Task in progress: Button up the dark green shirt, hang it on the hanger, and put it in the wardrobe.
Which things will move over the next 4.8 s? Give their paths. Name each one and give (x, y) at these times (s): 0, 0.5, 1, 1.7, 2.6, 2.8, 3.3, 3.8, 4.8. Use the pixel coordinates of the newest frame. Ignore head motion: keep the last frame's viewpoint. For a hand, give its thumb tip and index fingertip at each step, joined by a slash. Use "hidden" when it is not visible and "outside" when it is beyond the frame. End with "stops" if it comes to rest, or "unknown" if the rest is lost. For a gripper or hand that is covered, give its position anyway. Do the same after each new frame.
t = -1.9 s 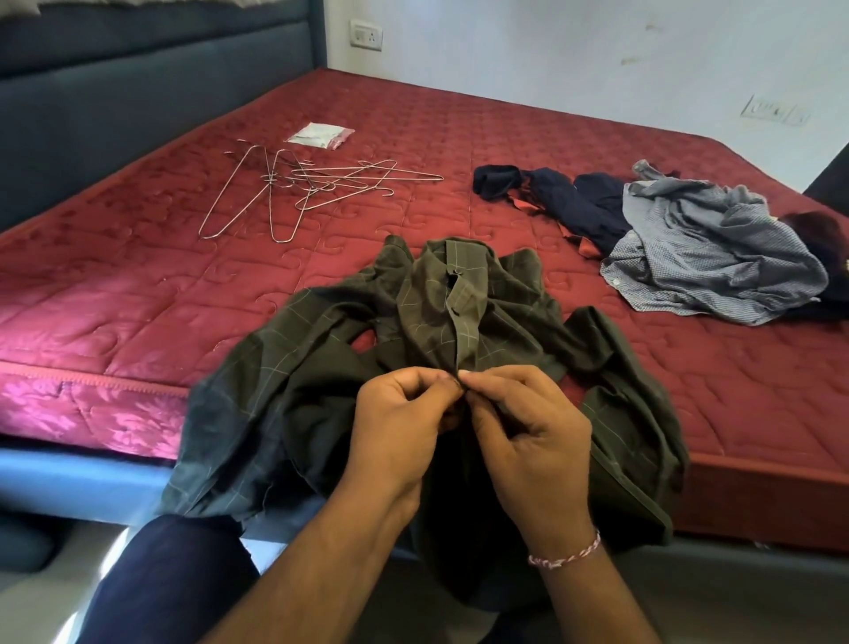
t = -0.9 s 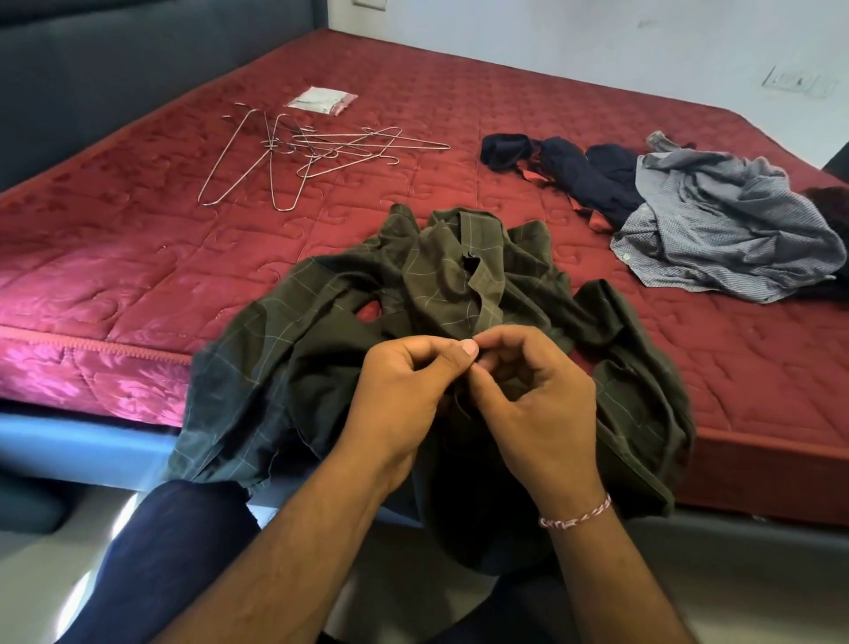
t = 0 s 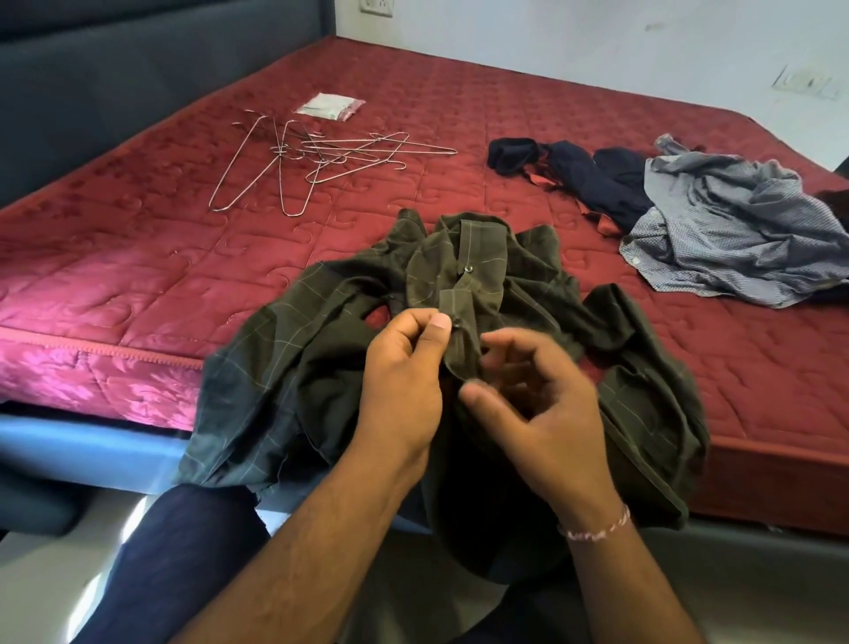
dark green checked shirt: (462, 369) (469, 365) (500, 275) (505, 361) (481, 374) (476, 379) (463, 372) (446, 372) (437, 366)
left hand: (442, 318)/(462, 330) (436, 267)/(417, 279) (430, 36)/(450, 24) (506, 248)/(510, 236) (507, 307)/(498, 298) (466, 279)/(458, 281) (423, 312)/(423, 301) (412, 402)/(405, 405) (420, 405)/(405, 361)
right hand: (465, 388)/(480, 346) (560, 279)/(559, 277) (598, 102)/(605, 111) (567, 266)/(554, 249) (524, 306)/(526, 294) (490, 337)/(500, 331) (550, 336)/(545, 327) (477, 398)/(474, 376) (434, 413)/(425, 400)

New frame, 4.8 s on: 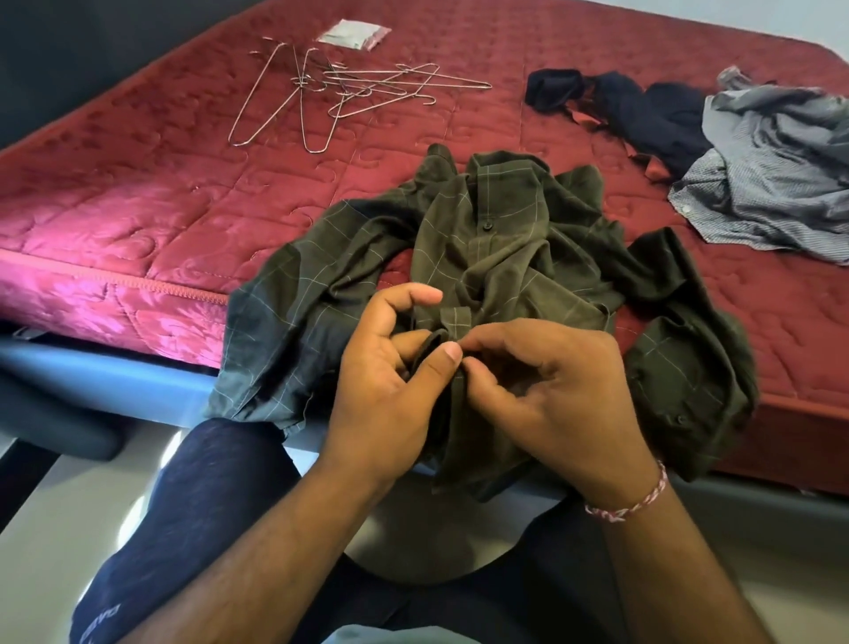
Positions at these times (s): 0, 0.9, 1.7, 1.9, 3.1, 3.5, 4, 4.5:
dark green checked shirt: (475, 305) (480, 316) (451, 279) (446, 281) (457, 318) (460, 313) (451, 319) (482, 323)
silver wire hanger: (322, 109) (322, 109) (322, 109) (326, 93) (347, 130) (351, 91) (469, 133) (482, 177)
silver wire hanger: hidden hidden hidden hidden (419, 101) (423, 102) (390, 125) (390, 125)
silver wire hanger: (269, 94) (269, 94) (269, 94) (269, 94) (288, 117) stops
left hand: (454, 346)/(441, 299) (473, 213)/(478, 152) (335, 158)/(316, 143) (334, 138)/(324, 148) (322, 192)/(339, 180) (341, 203)/(330, 154) (383, 233)/(394, 219) (374, 203)/(401, 183)
right hand: (470, 354)/(461, 340) (478, 291)/(472, 280) (418, 220)/(427, 197) (419, 222)/(431, 197) (459, 227)/(470, 205) (454, 228)/(461, 208) (465, 223)/(476, 199) (573, 232)/(570, 210)

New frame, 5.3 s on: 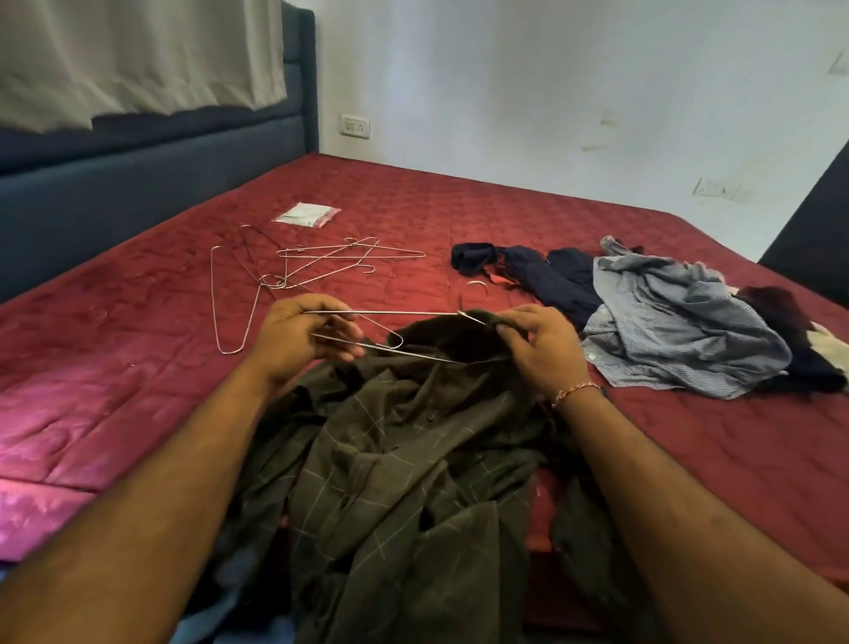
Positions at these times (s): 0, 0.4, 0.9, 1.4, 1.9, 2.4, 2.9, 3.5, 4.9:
dark green checked shirt: (418, 471) (434, 485) (426, 478) (439, 491) (432, 489) (429, 496) (424, 504) (436, 499) (433, 511)
silver wire hanger: (431, 336) (471, 357) (482, 344) (492, 348) (489, 359) (476, 357) (457, 371) (456, 393) (443, 405)
left hand: (332, 320)/(353, 323) (406, 340)/(413, 328) (344, 338)/(337, 337) (420, 383)/(384, 360) (391, 325)/(388, 325) (451, 296)/(438, 306) (421, 392)/(439, 363) (441, 369)/(433, 364) (442, 383)/(440, 386)
right hand: (501, 328)/(492, 321) (509, 330)/(513, 345) (519, 322)/(533, 329) (535, 336)/(545, 352) (529, 352)/(545, 363) (485, 327)/(490, 336) (462, 357)/(472, 356) (471, 377)/(474, 373) (457, 396)/(461, 397)

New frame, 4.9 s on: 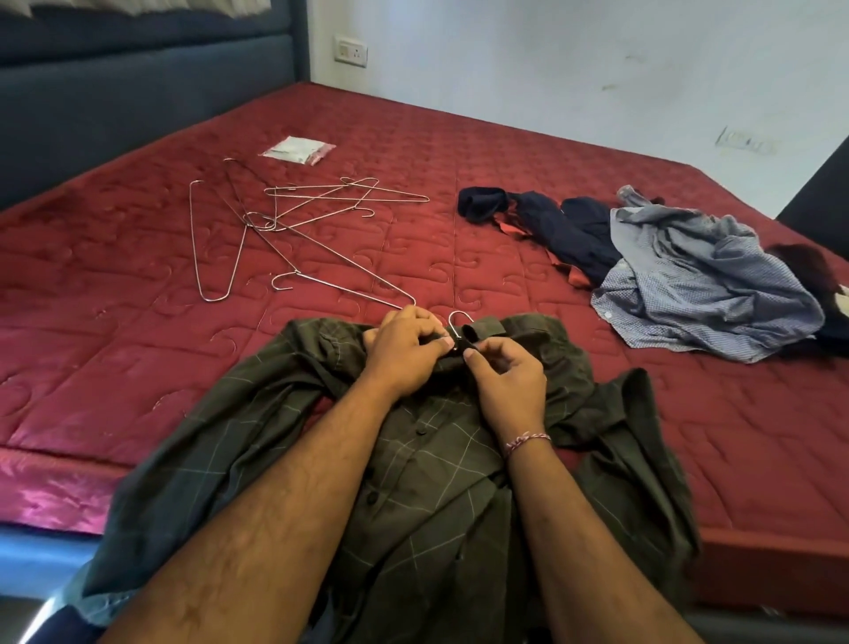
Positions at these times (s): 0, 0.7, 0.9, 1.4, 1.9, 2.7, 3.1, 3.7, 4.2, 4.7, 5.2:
left hand: (449, 338)/(447, 342) (442, 343)/(444, 357) (446, 349)/(442, 368) (448, 358)/(454, 362) (447, 355)/(453, 353) (453, 354)/(450, 360) (461, 348)/(459, 348) (448, 360)/(447, 358) (447, 360)/(449, 365) (445, 369)/(438, 372) (443, 365)/(449, 315)
right hand: (467, 352)/(471, 353) (450, 361)/(454, 349) (451, 366)/(454, 359) (452, 363)/(457, 354) (451, 365)/(460, 365) (453, 362)/(457, 356) (471, 355)/(467, 355) (467, 353)/(468, 354) (448, 358)/(453, 351) (447, 374)/(448, 368) (454, 372)/(455, 367)

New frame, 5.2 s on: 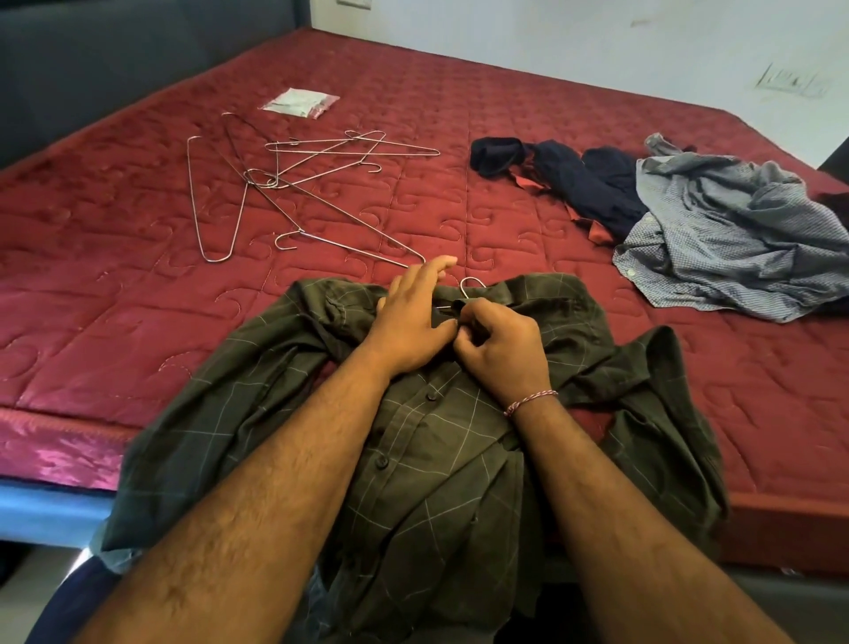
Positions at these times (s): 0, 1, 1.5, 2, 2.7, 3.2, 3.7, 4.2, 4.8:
left hand: (454, 325)/(461, 273) (455, 324)/(455, 316) (468, 320)/(475, 311) (456, 319)/(456, 317) (474, 329)/(470, 317) (467, 322)/(472, 315) (466, 328)/(468, 317) (456, 315)/(460, 313) (459, 312)/(463, 308)
right hand: (466, 332)/(467, 327) (478, 323)/(480, 312) (484, 320)/(485, 312) (479, 321)/(473, 306) (480, 320)/(478, 315) (478, 324)/(476, 318) (475, 321)/(473, 314) (472, 321)/(474, 316) (467, 318)/(470, 306)

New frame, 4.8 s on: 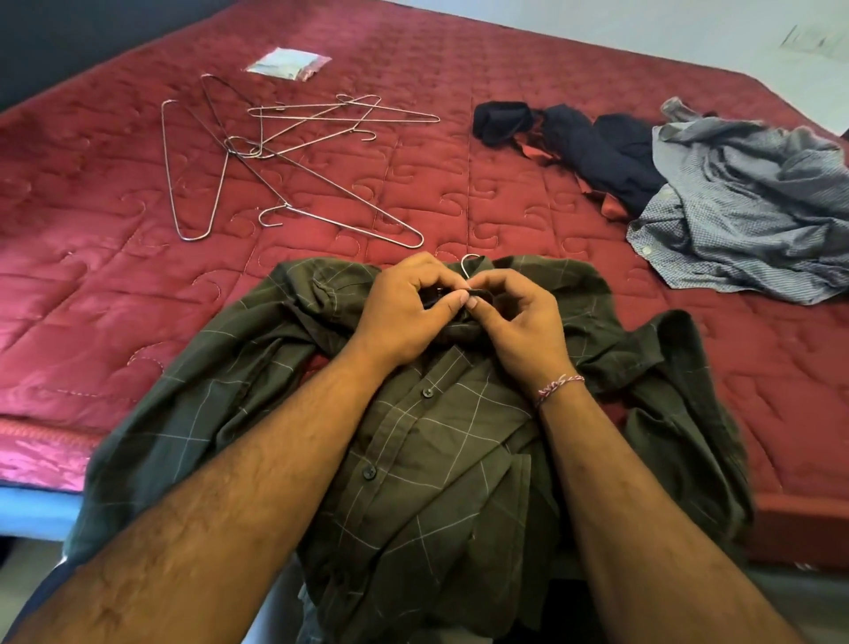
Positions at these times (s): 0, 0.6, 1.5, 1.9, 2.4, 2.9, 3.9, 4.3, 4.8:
dark green checked shirt: (438, 445) (434, 450) (438, 443) (437, 446) (450, 430) outside hidden hidden hidden
silver wire hanger: (463, 300) (463, 300) (463, 300) (463, 300) (472, 293) outside hidden hidden hidden
left hand: (460, 296)/(464, 291) (459, 298)/(461, 300) (456, 302)/(462, 293) (467, 316)/(459, 311) (478, 253)/(475, 255) unknown
right hand: (469, 302)/(472, 289) (476, 305)/(477, 302) (478, 303)/(483, 291) (483, 314)/(475, 303) (491, 324)/(500, 304) unknown

